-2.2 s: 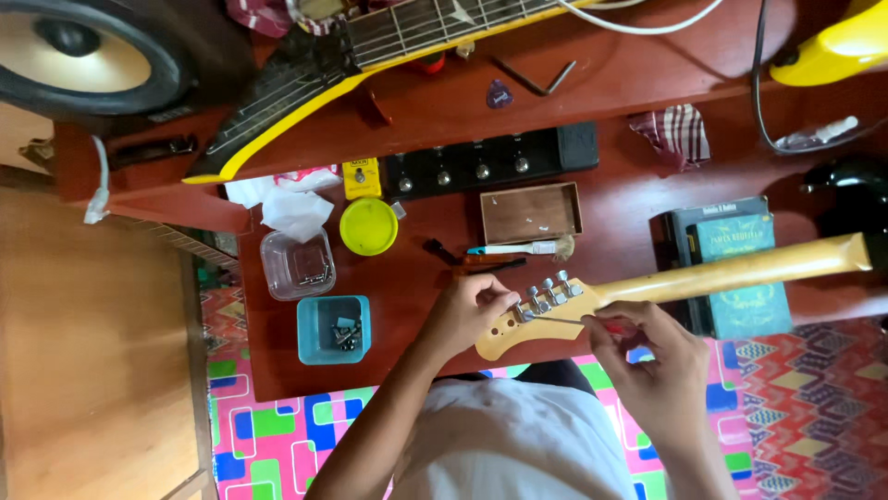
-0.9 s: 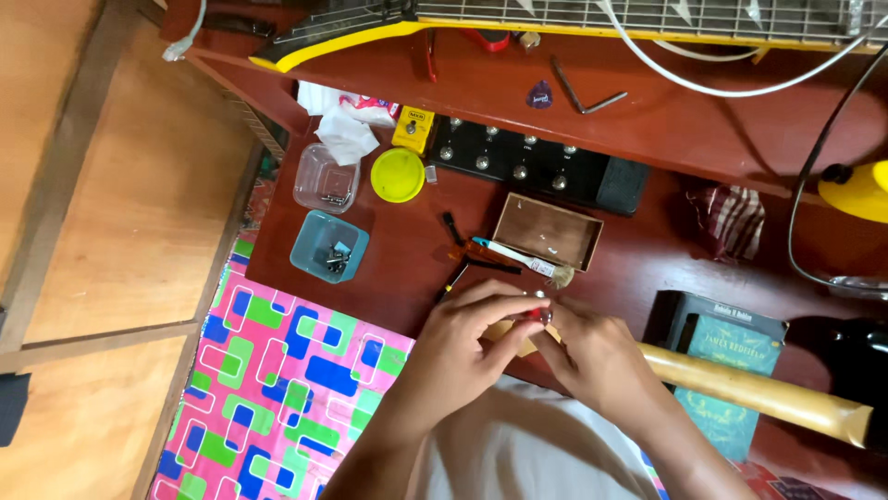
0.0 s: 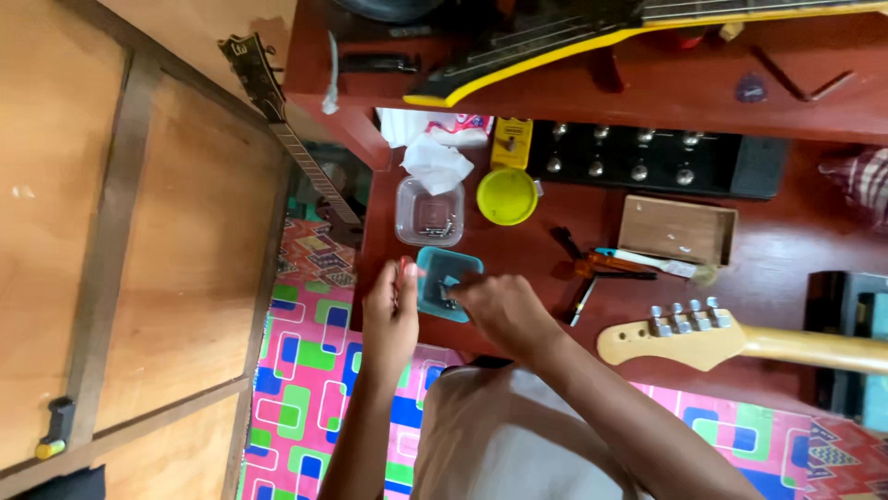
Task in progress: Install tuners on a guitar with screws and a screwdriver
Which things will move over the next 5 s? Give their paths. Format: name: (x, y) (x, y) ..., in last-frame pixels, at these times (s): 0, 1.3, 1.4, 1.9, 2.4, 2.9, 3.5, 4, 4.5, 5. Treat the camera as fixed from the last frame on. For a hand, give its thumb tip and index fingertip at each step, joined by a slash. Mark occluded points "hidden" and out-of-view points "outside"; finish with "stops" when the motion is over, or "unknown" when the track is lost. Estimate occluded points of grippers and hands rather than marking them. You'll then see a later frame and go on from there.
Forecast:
red-handled screwdriver: (402, 278) (392, 282) (401, 282) (608, 328) (631, 330) (611, 324) (613, 322) (613, 326) (427, 338) (420, 321)
maple guitar neck: (784, 346) (784, 346) (784, 346) (784, 346) (833, 347) (836, 348) (841, 348) (848, 352) (778, 340) (778, 340)
chrome guitar tuner: hidden (449, 287) (436, 287) (653, 317) (654, 326) (648, 324) (639, 324) stops
left hand: (412, 270)/(421, 276) (407, 275)/(412, 286) (437, 283)/(431, 295) (640, 338)/(628, 343) (660, 337)/(638, 343) (641, 333)/(619, 335) (646, 335)/(613, 326) (651, 333)/(614, 336) (433, 353)/(435, 324) (422, 322)/(430, 298)
right hand: (467, 302)/(461, 307) (433, 294)/(438, 278) (423, 298)/(422, 282) (648, 345)/(655, 308) (649, 321)/(638, 304) (636, 321)/(629, 308) (630, 317)/(624, 305) (641, 319)/(629, 301) (491, 288)/(478, 296) (477, 273)/(470, 284)

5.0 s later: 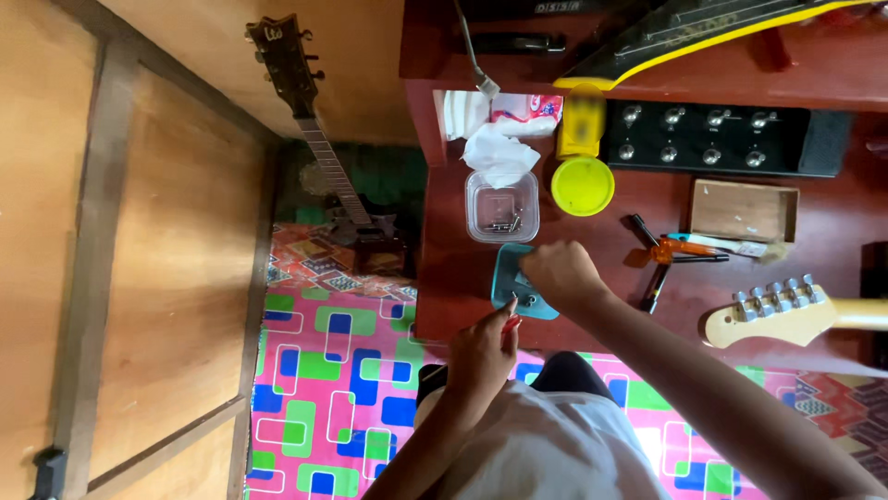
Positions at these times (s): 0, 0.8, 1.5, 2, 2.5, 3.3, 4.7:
red-handled screwdriver: (511, 325) (512, 315) (515, 315) (514, 314) (515, 314) (510, 316) (691, 345)
maple guitar neck: (844, 312) (844, 312) (844, 312) (844, 312) (844, 312) (844, 312) outside
left hand: (513, 326)/(518, 299) (513, 315)/(517, 302) (516, 314)/(519, 301) (516, 315)/(519, 300) (516, 315)/(517, 305) (513, 318)/(511, 309) (754, 334)/(772, 310)
right hand: (549, 269)/(546, 281) (554, 277)/(556, 280) (513, 276)/(545, 272) (555, 269)/(556, 273) (563, 277)/(553, 292) (550, 280)/(544, 291) (774, 332)/(765, 329)

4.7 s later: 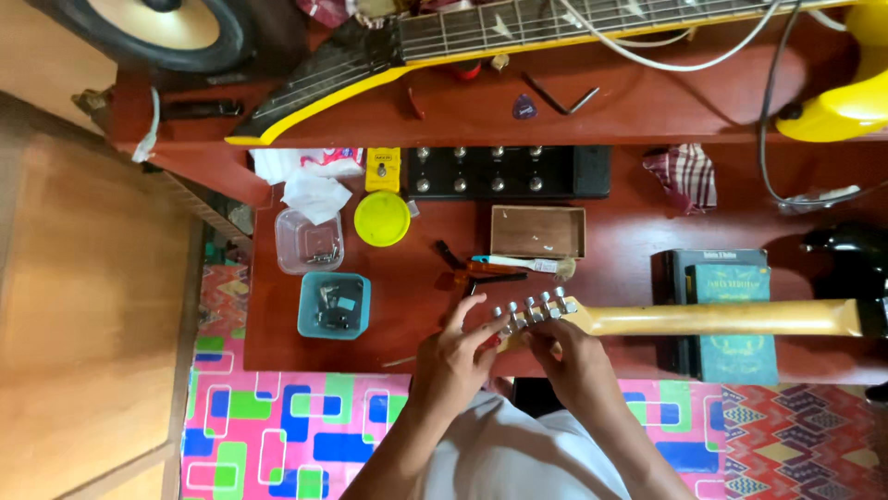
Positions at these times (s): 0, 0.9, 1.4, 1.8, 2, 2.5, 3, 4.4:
red-handled screwdriver: (433, 357) (452, 339) (449, 342) (456, 344) (468, 341) (470, 347) (607, 318) (579, 335)
maple guitar neck: (673, 319) (653, 311) (649, 314) (648, 317) (649, 321) (658, 323) (672, 328) (670, 327)
left hand: (495, 342)/(503, 319) (492, 336)/(505, 311) (501, 335)/(504, 313) (506, 333)/(507, 320) (502, 333)/(503, 325) (507, 343)/(492, 341) (501, 330)/(504, 316) (507, 331)/(505, 320)
right hand: (528, 340)/(528, 337) (518, 339)/(521, 341) (516, 333)/(523, 335) (519, 326)/(521, 333) (512, 319)/(515, 312) (491, 345)/(497, 327) (663, 315)/(648, 301) (591, 330)/(595, 317)

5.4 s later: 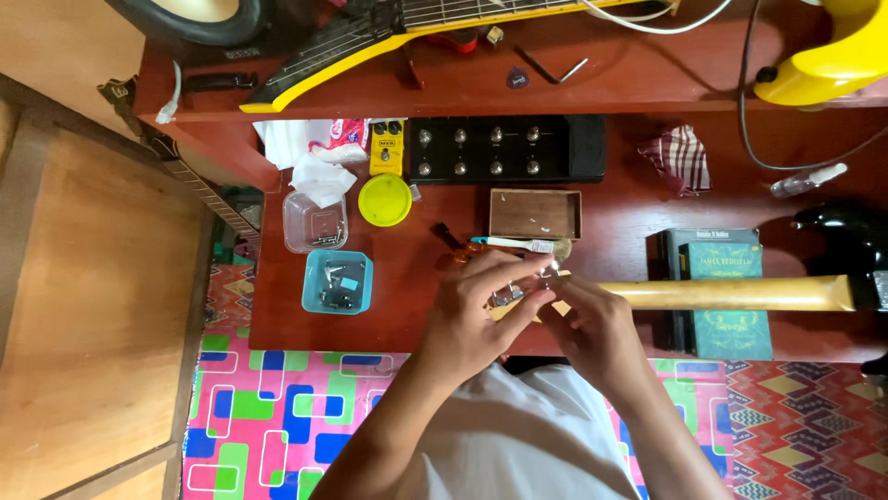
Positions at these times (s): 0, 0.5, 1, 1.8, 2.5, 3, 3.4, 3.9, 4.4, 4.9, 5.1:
red-handled screwdriver: (552, 287) (556, 277) (561, 280) (549, 276) (550, 282) (568, 276) (558, 275) (320, 241) (264, 274) (330, 272) (394, 290)
maple guitar neck: (672, 294) (680, 298) (688, 301) (668, 293) (693, 297) (709, 297) (725, 299) (638, 292) stops
chrome guitar tuner: hidden hidden hidden hidden hidden hidden hidden hidden hidden (380, 283) (448, 297)
left hand: (548, 293)/(555, 262) (551, 284)/(565, 271) (574, 292)/(578, 269) (529, 268)/(544, 253) (532, 295)/(540, 277) (556, 288)/(555, 274) (550, 290)/(559, 280) (320, 265)/(330, 252) (262, 288)/(281, 282) (338, 288)/(343, 283) (408, 301)/(419, 295)
right hand: (539, 305)/(532, 301) (542, 295)/(549, 284) (548, 297)/(561, 264) (531, 285)/(532, 277) (561, 290)/(549, 274) (580, 293)/(544, 271) (563, 289)/(547, 270) (358, 263)/(365, 262) (327, 277)/(333, 279) (368, 280)/(381, 259) (445, 307)/(456, 298)

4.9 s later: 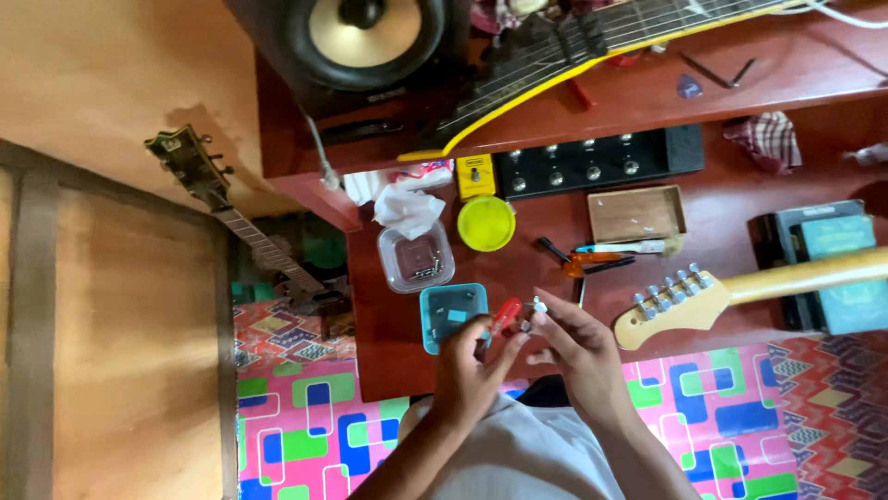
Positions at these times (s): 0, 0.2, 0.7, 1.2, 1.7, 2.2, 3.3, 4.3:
red-handled screwdriver: (502, 318) (591, 329) (632, 302) (608, 300) (552, 319) (395, 351) (409, 339) (407, 342)
maple guitar neck: (788, 281) (788, 281) (796, 280) (778, 282) (775, 283) (767, 281) stops
chrome guitar tuner: (531, 317) (624, 323) (639, 328) (630, 319) (623, 314) stops
left hand: (523, 335)/(516, 327) (618, 341)/(619, 330) (653, 310)/(638, 324) (629, 307)/(617, 312) (573, 317)/(563, 313) (421, 352)/(409, 353) (429, 347)/(423, 345) (429, 346)/(422, 346)
right hand: (538, 319)/(533, 292) (627, 335)/(626, 322) (654, 326)/(649, 336) (647, 331)/(653, 329) (671, 328)/(685, 338) (452, 325)/(454, 328) (470, 309)/(463, 305) (465, 310)/(480, 312)

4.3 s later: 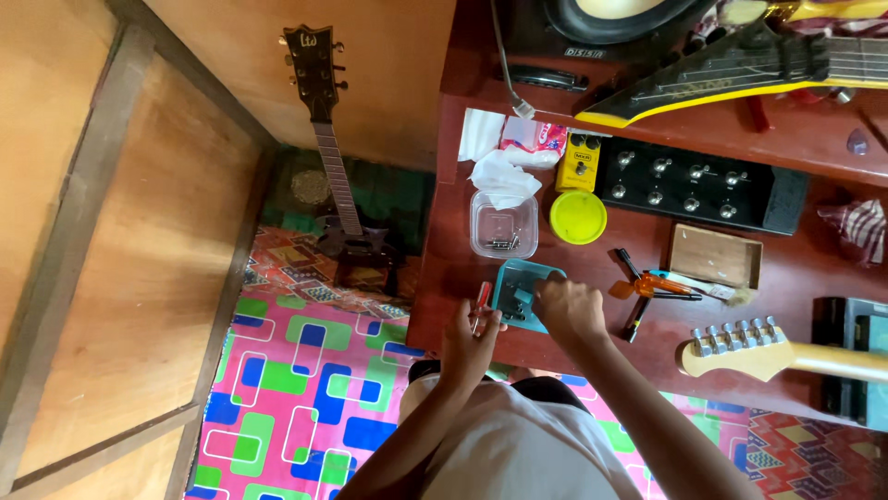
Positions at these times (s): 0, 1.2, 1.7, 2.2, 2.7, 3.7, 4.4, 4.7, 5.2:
red-handled screwdriver: (480, 304) (770, 398) (729, 365) (713, 350) (712, 353) (721, 351) (847, 384) (838, 380) (841, 369)
left hand: (502, 314)/(492, 313) (773, 403)/(775, 397) (727, 375)/(727, 347) (715, 361)/(716, 334) (714, 357)/(717, 330) (729, 357)/(725, 341) (736, 356)/(735, 343) (738, 357)/(732, 345) (729, 358)/(731, 347)
right hand: (534, 295)/(549, 300) (740, 395)/(747, 395) (743, 375)/(737, 369) (731, 363)/(731, 352) (725, 364)/(724, 358) (741, 358)/(727, 329) (882, 385)/(851, 379) (866, 379)/(837, 376) (853, 371)/(834, 360)

